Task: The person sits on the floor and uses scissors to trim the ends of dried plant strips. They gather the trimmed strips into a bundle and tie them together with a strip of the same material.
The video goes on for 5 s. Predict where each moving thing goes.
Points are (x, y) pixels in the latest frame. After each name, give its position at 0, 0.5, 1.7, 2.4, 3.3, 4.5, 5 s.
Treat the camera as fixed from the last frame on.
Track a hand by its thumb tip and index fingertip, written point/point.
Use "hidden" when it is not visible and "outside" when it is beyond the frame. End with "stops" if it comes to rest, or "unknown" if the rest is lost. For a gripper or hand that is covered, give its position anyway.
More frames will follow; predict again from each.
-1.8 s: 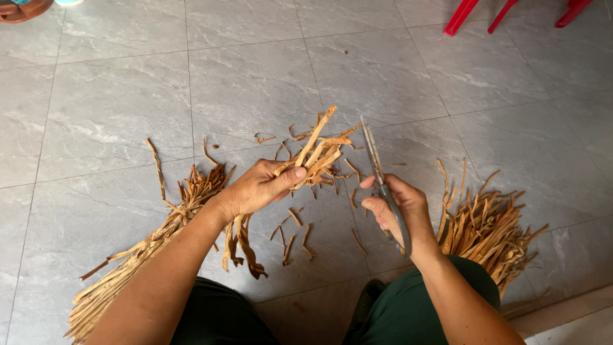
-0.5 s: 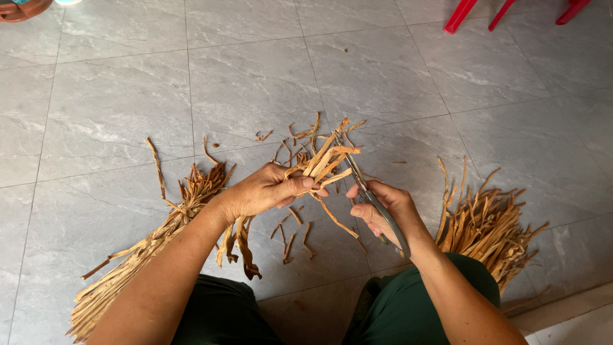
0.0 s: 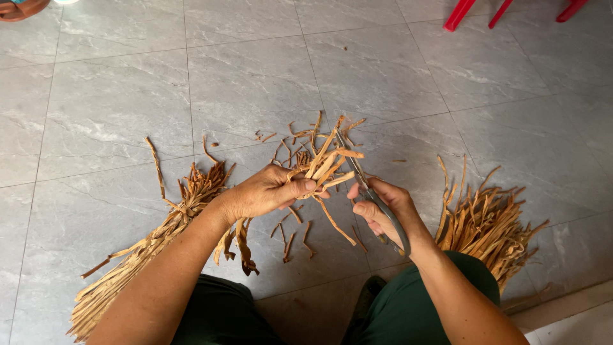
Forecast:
dark metal scissors: (368, 191) (376, 194) (356, 188) (341, 184) (418, 156) (511, 281) (375, 267)
small bunch of dried strips: (289, 184) (267, 163) (282, 180) (287, 157) (388, 170) (483, 285) hidden
left hand: (317, 182)/(328, 195) (271, 125)/(297, 136) (304, 151)/(307, 161) (274, 94)/(303, 111) (371, 225)/(364, 175) (321, 202)/(326, 196) (318, 184)/(324, 180)
right hand: (352, 206)/(351, 197) (354, 201)/(361, 187) (338, 204)/(344, 185) (322, 200)/(331, 159) (393, 152)/(399, 141) (494, 281)/(513, 284) (364, 292)/(369, 278)

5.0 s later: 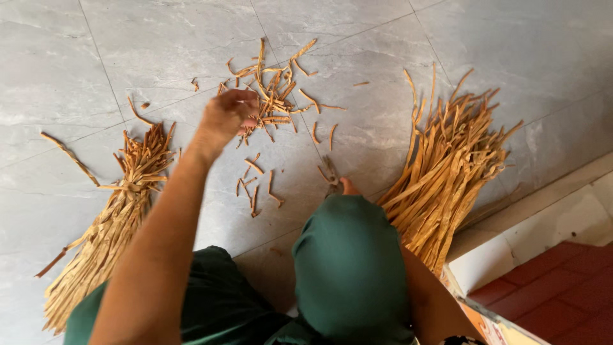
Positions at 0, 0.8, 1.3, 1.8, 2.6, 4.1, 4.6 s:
dark metal scissors: (332, 182) (307, 189) stops
large bundle of trimmed dried strips: (441, 182) (435, 170) (378, 138) outside outside outside (50, 58)
left hand: (246, 109)/(253, 102) (391, 207)/(371, 187) (376, 184)/(371, 177) (225, 96)/(168, 36) (177, 157)/(167, 136) (181, 152)/(164, 118) (198, 170)/(190, 152)
right hand: (325, 208)/(329, 192) (450, 213)/(430, 211) (375, 182)/(368, 184) (219, 85)/(198, 48) (153, 150)/(158, 116) (192, 155)/(174, 127) (192, 163)/(182, 145)

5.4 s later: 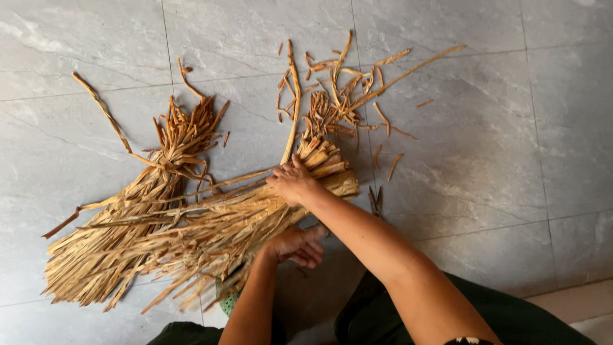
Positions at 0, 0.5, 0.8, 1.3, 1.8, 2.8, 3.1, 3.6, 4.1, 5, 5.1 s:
large bundle of trimmed dried strips: (244, 218) (231, 226) (243, 221) (243, 222) (240, 226) (246, 223) (246, 218) (245, 209) (245, 220) (241, 229) (241, 230)
wide long dried strip: (296, 103) (296, 103) (296, 103) (296, 103) (295, 100) (374, 64) (255, 41) (274, 187) hidden hidden hidden
thin long dried strip: (404, 75) (404, 75) (404, 75) (404, 75) (404, 75) (404, 75) (404, 75) (404, 75) (404, 75) (393, 59) (394, 63)
left hand: (320, 230)/(317, 252) (302, 187)/(276, 145) (318, 202)/(287, 149) (305, 195)/(302, 161) (309, 193)/(303, 167) (313, 194)/(304, 161) (323, 210)/(299, 163) (331, 197)/(317, 173) (320, 179)/(283, 141) (304, 192)/(297, 158) (305, 195)/(297, 160)
right hand: (293, 191)/(269, 174) (314, 215)/(288, 178) (350, 237)/(351, 230) (338, 199)/(343, 205) (284, 142)/(286, 131) (375, 60)/(378, 47) (311, 63)/(304, 58) (220, 218)/(215, 208) (327, 201)/(326, 201) (367, 112)/(360, 94) (368, 112)/(361, 102)

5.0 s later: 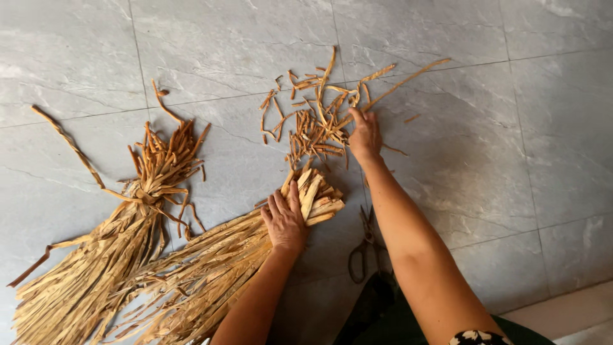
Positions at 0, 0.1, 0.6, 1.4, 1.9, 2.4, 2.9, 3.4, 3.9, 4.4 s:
large bundle of trimmed dried strips: (233, 261) (232, 261) (234, 258) (241, 235) (229, 251) (227, 254) (228, 255) (225, 255) (227, 251) (222, 252)
thin long dried strip: (393, 89) (393, 92) (409, 174) (357, 221) (298, 243) hidden hidden hidden hidden hidden
short curved dried strip: (323, 83) (323, 83) (323, 83) (323, 83) (323, 83) (323, 83) (323, 83) (323, 83) (332, 84) (410, 62)
left hand: (298, 216)/(289, 181) (299, 219)/(289, 183) (303, 218)/(290, 179) (274, 191)/(273, 170) (301, 202)/(261, 162) (296, 206)/(270, 168) (314, 211)/(264, 164) (308, 220)/(273, 175) (295, 200)/(280, 175) (286, 190)/(278, 170)
right hand: (359, 128)/(351, 111) (360, 129)/(353, 118) (412, 93)/(409, 94) (351, 182)/(349, 181) (310, 205)/(307, 200) (341, 167)/(346, 154) (305, 178)/(312, 166) (315, 210)/(309, 201) (332, 109)/(330, 100) (408, 80)/(416, 67)

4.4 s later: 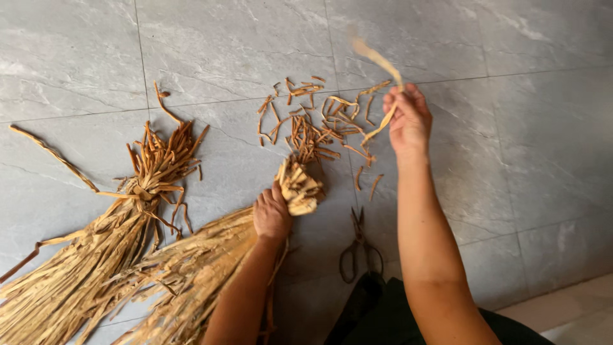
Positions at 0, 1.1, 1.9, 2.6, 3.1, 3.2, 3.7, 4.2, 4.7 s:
large bundle of trimmed dried strips: (218, 259) (223, 269) (221, 285) (228, 281) (226, 285) (226, 284) (211, 279) (215, 265) (212, 260)
short curved dried strip: (398, 81) (276, 207) (289, 215) (279, 226) (293, 231) (290, 226) (290, 231) (299, 229) (291, 236)
left hand: (282, 198)/(274, 178) (293, 231)/(282, 196) (305, 239)/(286, 194) (291, 214)/(291, 212) (297, 218)/(297, 217) (293, 218)/(294, 217) (295, 222)/(294, 220) (304, 230)/(294, 218) (296, 221)/(294, 215)
right hand: (396, 97)/(403, 86) (295, 198)/(290, 197) (285, 219)/(283, 223) (276, 218)/(280, 220) (285, 204)/(285, 200) (290, 213)/(284, 193) (296, 225)/(295, 218) (296, 218)/(299, 217) (292, 226)/(294, 222)

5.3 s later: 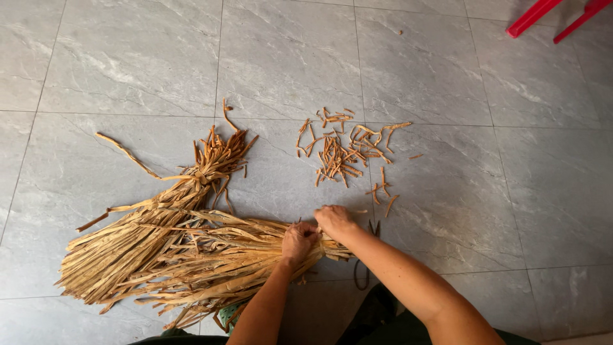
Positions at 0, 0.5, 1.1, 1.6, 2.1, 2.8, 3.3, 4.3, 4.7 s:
large bundle of trimmed dried strips: (239, 259) (241, 258) (239, 256) (238, 256) (238, 253) (236, 254) (234, 251) (239, 253) (281, 203)
short curved dried strip: (319, 230) (316, 233) (316, 233) (315, 233) (314, 230) (311, 229) (317, 226) (319, 234) (303, 141)
left hand: (319, 236)/(315, 232) (319, 232)/(317, 233) (319, 236)/(317, 231) (316, 230)/(311, 227) (313, 231)/(311, 226) (305, 225)/(308, 220) (315, 229)/(312, 224) (313, 262)/(306, 210) (315, 168)/(267, 151)
right hand: (322, 219)/(323, 219) (310, 226)/(317, 229) (317, 238)/(325, 237) (309, 224)/(315, 215) (322, 225)/(323, 221) (319, 226)/(320, 226) (317, 223)/(319, 224) (343, 217)/(341, 211) (388, 180)/(384, 171)

